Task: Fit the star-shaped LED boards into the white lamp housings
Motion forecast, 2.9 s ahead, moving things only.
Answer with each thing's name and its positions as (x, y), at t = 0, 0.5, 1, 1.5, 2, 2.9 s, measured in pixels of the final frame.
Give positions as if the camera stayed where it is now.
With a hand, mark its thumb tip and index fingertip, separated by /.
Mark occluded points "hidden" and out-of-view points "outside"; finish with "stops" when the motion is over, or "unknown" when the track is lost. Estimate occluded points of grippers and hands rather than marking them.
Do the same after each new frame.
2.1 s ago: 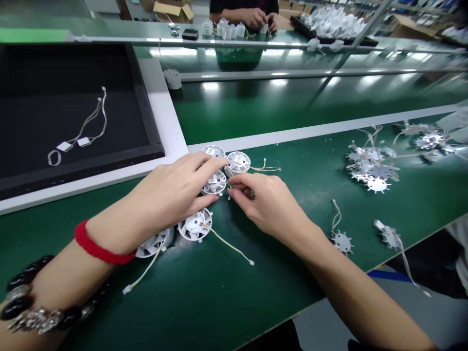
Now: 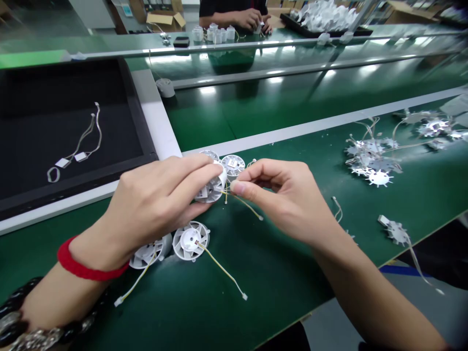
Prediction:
white round lamp housing with LED board: (209, 182) (205, 179) (203, 174) (202, 169) (204, 176) (202, 187)
left hand: (211, 190)/(219, 174) (210, 185)/(215, 160) (204, 182)/(212, 156) (205, 179)/(211, 154) (215, 194)/(213, 156) (211, 199)/(225, 166)
right hand: (227, 185)/(234, 194) (229, 183)/(229, 191) (232, 185)/(225, 196) (230, 186)/(226, 195) (234, 182)/(225, 185) (232, 185)/(229, 182)

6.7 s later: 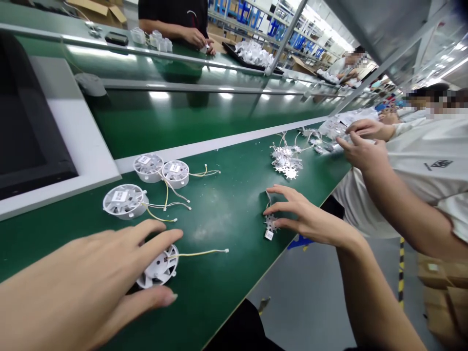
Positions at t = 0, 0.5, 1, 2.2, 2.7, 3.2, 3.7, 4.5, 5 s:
white round lamp housing: hidden hidden (150, 269) (139, 275) stops
star-shaped LED board with wire: (271, 224) (273, 224) (265, 217) (100, 177) (130, 201) (126, 208) (122, 210) (134, 215) (166, 237)
right hand: (269, 225)/(263, 218) (275, 224)/(273, 218) (261, 229)/(264, 214) (109, 194)/(121, 168) (154, 179)/(162, 200) (146, 203)/(153, 225) (130, 208)/(158, 224) (136, 227)/(160, 233) (156, 254)/(196, 243)

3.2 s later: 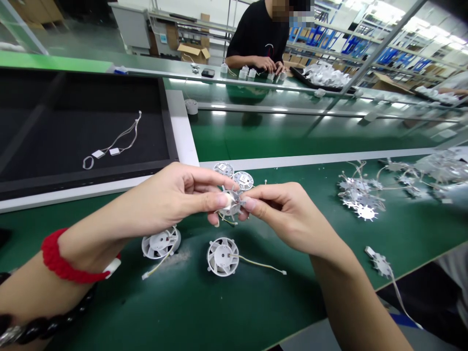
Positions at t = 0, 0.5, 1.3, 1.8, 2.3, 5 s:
white round lamp housing: (222, 256) (222, 256) (222, 256) (221, 257) hidden (231, 250)
star-shaped LED board with wire: (231, 202) (230, 203) (228, 208) (237, 234) (226, 257) (229, 251)
left hand: (234, 204)/(243, 200) (234, 206)/(242, 198) (232, 203)/(234, 197) (208, 283)/(208, 258) unknown
right hand: (239, 202)/(239, 220) (236, 203)/(248, 222) (226, 218)/(239, 229) (238, 245)/(265, 249) (227, 263)/(256, 266) (249, 257)/(245, 263)

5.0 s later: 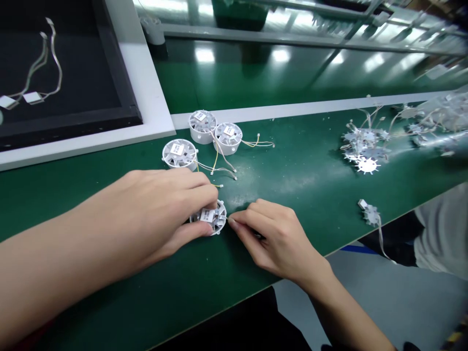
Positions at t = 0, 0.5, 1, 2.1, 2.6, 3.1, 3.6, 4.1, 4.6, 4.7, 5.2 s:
white round lamp housing: (209, 217) (201, 212) (197, 170) stops
white round lamp housing: (122, 213) (122, 213) (120, 213) hidden hidden (156, 228) stops
star-shaped LED board with wire: (210, 216) (201, 214) (194, 168) (200, 162) (200, 162) (200, 162) hidden hidden hidden hidden hidden
star-shaped LED board with wire: (371, 214) (371, 214) (371, 214) (371, 214) (370, 212) (278, 180) (166, 110) (163, 146) (172, 162) (172, 168) (156, 168)
left hand: (212, 226)/(205, 216) (127, 142)/(125, 156) (126, 196)/(128, 195) unknown
right hand: (234, 221)/(231, 227) (201, 221)/(198, 213) (195, 183)/(189, 170) (217, 218)/(215, 206) (352, 209)/(359, 207) (295, 173)/(259, 158) (192, 141)/(192, 92) (199, 179)/(180, 142) (205, 163)/(201, 179) (205, 168)/(196, 183) (200, 181)/(196, 189)

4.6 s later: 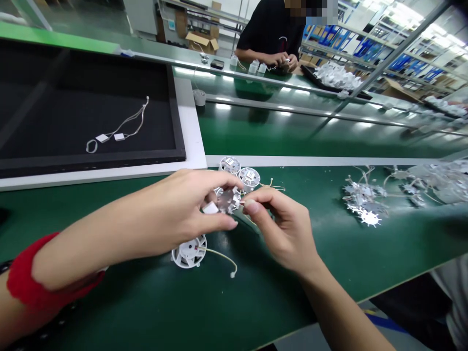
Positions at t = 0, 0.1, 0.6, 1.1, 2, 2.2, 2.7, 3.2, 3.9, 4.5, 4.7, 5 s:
star-shaped LED board with wire: (228, 200) (228, 204) (226, 204) (228, 203) (243, 213) (245, 211) (249, 210) (238, 202) (236, 220) (229, 213) stops
left hand: (241, 218)/(245, 200) (245, 228)/(247, 205) (254, 187)/(227, 220) (253, 181)/(232, 226) unknown
right hand: (245, 201)/(241, 213) (244, 205)/(238, 216) (239, 214)/(238, 220) (230, 212)/(231, 223) (238, 224)/(233, 233) (247, 226)/(229, 234) (240, 216)/(234, 236) (238, 214)/(234, 209) (238, 219)/(247, 232) (238, 216)/(236, 229) (234, 227)/(231, 222) (235, 219)/(235, 227)

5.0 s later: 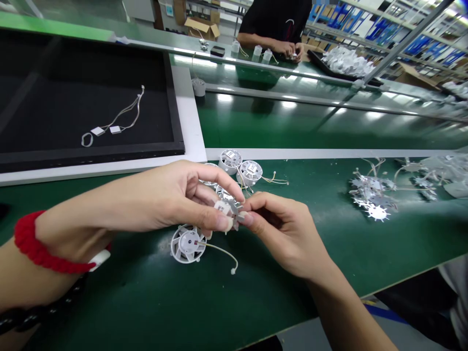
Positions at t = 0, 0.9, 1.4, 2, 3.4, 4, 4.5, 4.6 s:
star-shaped LED board with wire: (230, 210) (229, 205) (229, 211) (224, 207) (193, 244) stops
left hand: (237, 225)/(245, 209) (231, 222)/(248, 198) (228, 219)/(249, 209) (226, 220)/(233, 215) (193, 264)/(195, 235) (190, 255)/(197, 230) (186, 254)/(190, 244) (186, 254)/(189, 244)
right hand: (234, 214)/(234, 223) (237, 214)/(234, 215) (234, 220)/(242, 233) (227, 217)/(239, 233) (200, 240)/(218, 257) (201, 242)/(216, 260) (210, 245)/(215, 263) (211, 244)/(217, 263)

